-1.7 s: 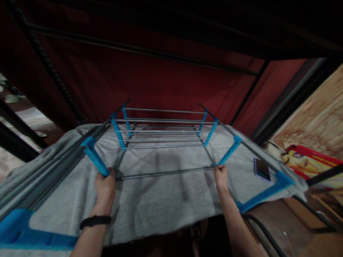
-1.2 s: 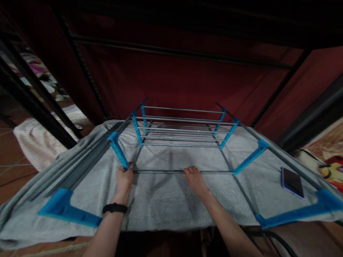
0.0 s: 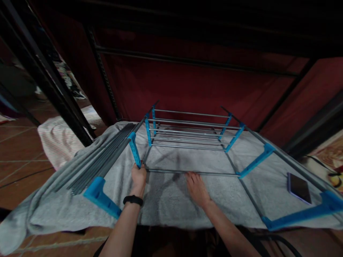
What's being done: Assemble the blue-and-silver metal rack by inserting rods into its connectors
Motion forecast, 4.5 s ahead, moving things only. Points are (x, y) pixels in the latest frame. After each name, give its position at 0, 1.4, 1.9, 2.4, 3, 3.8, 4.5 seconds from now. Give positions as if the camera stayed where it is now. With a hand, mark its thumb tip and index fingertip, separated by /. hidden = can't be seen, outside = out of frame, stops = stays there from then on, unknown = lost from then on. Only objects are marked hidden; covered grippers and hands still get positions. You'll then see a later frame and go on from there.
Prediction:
left hand: (143, 165)/(143, 164) (145, 172)/(139, 171) (154, 169)/(152, 167) (172, 175)/(175, 172) stops
right hand: (190, 183)/(184, 176) (186, 183)/(185, 182) (191, 178)/(185, 173) (189, 178)/(185, 172) (182, 177)/(178, 173) (181, 175)/(177, 175) (179, 175)/(177, 174)

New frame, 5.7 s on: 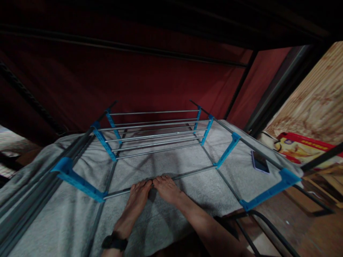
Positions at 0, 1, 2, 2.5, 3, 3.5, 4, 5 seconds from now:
silver metal rod: (165, 180) (168, 181) (169, 182) (166, 180) (164, 181) (165, 180) (167, 179) (173, 181)
left hand: (150, 187)/(153, 188) (149, 189)/(155, 188) (152, 190)/(155, 190) (149, 190)/(154, 184) (152, 187)/(153, 185) (153, 186)/(153, 185) (152, 187)/(153, 185) (143, 244)/(147, 223)
right hand: (157, 186)/(154, 186) (157, 186)/(155, 188) (160, 187)/(156, 187) (157, 187)/(155, 187) (161, 185)/(162, 182) (160, 185)/(161, 183) (163, 185)/(161, 183) (164, 185)/(163, 184)

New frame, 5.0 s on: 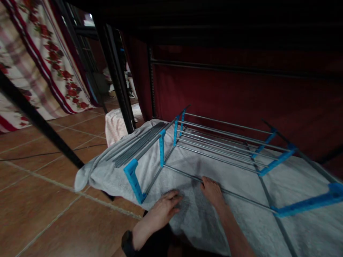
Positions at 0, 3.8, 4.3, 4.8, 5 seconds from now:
silver metal rod: hidden hidden (200, 197) (200, 180) (199, 176)
right hand: (203, 184)/(201, 183) (206, 178)/(205, 173) (252, 178)/(246, 174) (251, 176)/(251, 182) (246, 175)/(248, 180)

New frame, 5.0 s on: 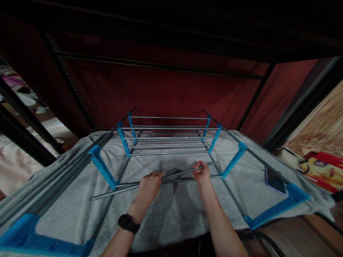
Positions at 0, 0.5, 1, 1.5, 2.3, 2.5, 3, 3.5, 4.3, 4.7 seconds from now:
silver metal rod: (161, 180) (164, 176) (164, 176) (172, 177) (176, 174) (176, 174) (176, 175) (176, 175) (169, 173) (169, 173)
left hand: (159, 181)/(161, 180) (166, 177)/(167, 177) (167, 178)/(167, 178) (169, 179)/(170, 180) (171, 177)/(171, 178) (171, 178)/(170, 178) (171, 178)/(171, 178) (170, 179)/(170, 178) (168, 175)/(170, 173) (169, 174)/(169, 172)
right hand: (199, 160)/(201, 163) (199, 162)/(201, 162) (199, 165)/(201, 163) (201, 169)/(203, 166) (204, 169)/(206, 167) (204, 169)/(206, 167) (203, 168)/(205, 166) (203, 168)/(205, 166) (202, 163)/(204, 162) (211, 163)/(213, 164)

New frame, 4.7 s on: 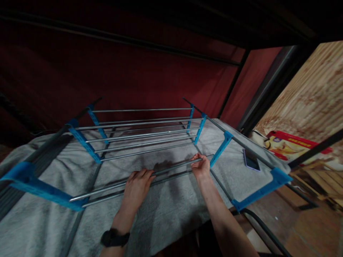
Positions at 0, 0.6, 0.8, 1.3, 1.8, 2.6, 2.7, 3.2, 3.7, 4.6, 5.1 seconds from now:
silver metal rod: (154, 174) (154, 174) (154, 174) (154, 174) (154, 175) (154, 176) (157, 175) (161, 173) (161, 176) (149, 189) (148, 186)
left hand: (153, 176)/(154, 174) (153, 176)/(153, 176) (152, 177)/(153, 175) (152, 177)/(156, 171) (152, 177)/(155, 173) (148, 181)/(147, 181) (149, 182)/(148, 181) (138, 183)/(138, 182) (154, 185)/(153, 184) (156, 190)/(157, 187) (158, 184)/(159, 181)
right hand: (198, 156)/(200, 156) (209, 155)/(209, 157) (208, 155)/(208, 156) (210, 157)/(212, 157) (202, 160)/(203, 156) (191, 159)/(192, 159) (191, 159)/(193, 160) (193, 158)/(196, 158) (191, 160)/(194, 159) (199, 166)/(201, 163) (206, 163)/(209, 161)

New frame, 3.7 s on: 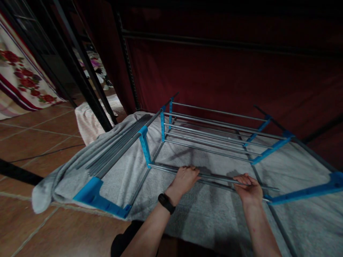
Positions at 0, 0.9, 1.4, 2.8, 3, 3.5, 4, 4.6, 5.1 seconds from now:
silver metal rod: (207, 176) (193, 180) (194, 177) (201, 180) (201, 180) (201, 180) (200, 181) (202, 184) (204, 183)
left hand: (200, 179)/(198, 178) (201, 185)/(201, 183) (205, 181)/(205, 179) (214, 184)/(213, 182) (215, 184)/(214, 182) (216, 185)/(214, 183) (214, 185)/(213, 182) (215, 188)/(215, 187) (217, 192)/(213, 190)
right hand: (246, 178)/(250, 178) (254, 190)/(259, 189) (269, 194)/(274, 194) (290, 199)/(283, 192) (293, 199)/(286, 193) (295, 198)/(287, 193) (293, 199)/(286, 195) (292, 201)/(289, 198) (293, 195)/(288, 188)

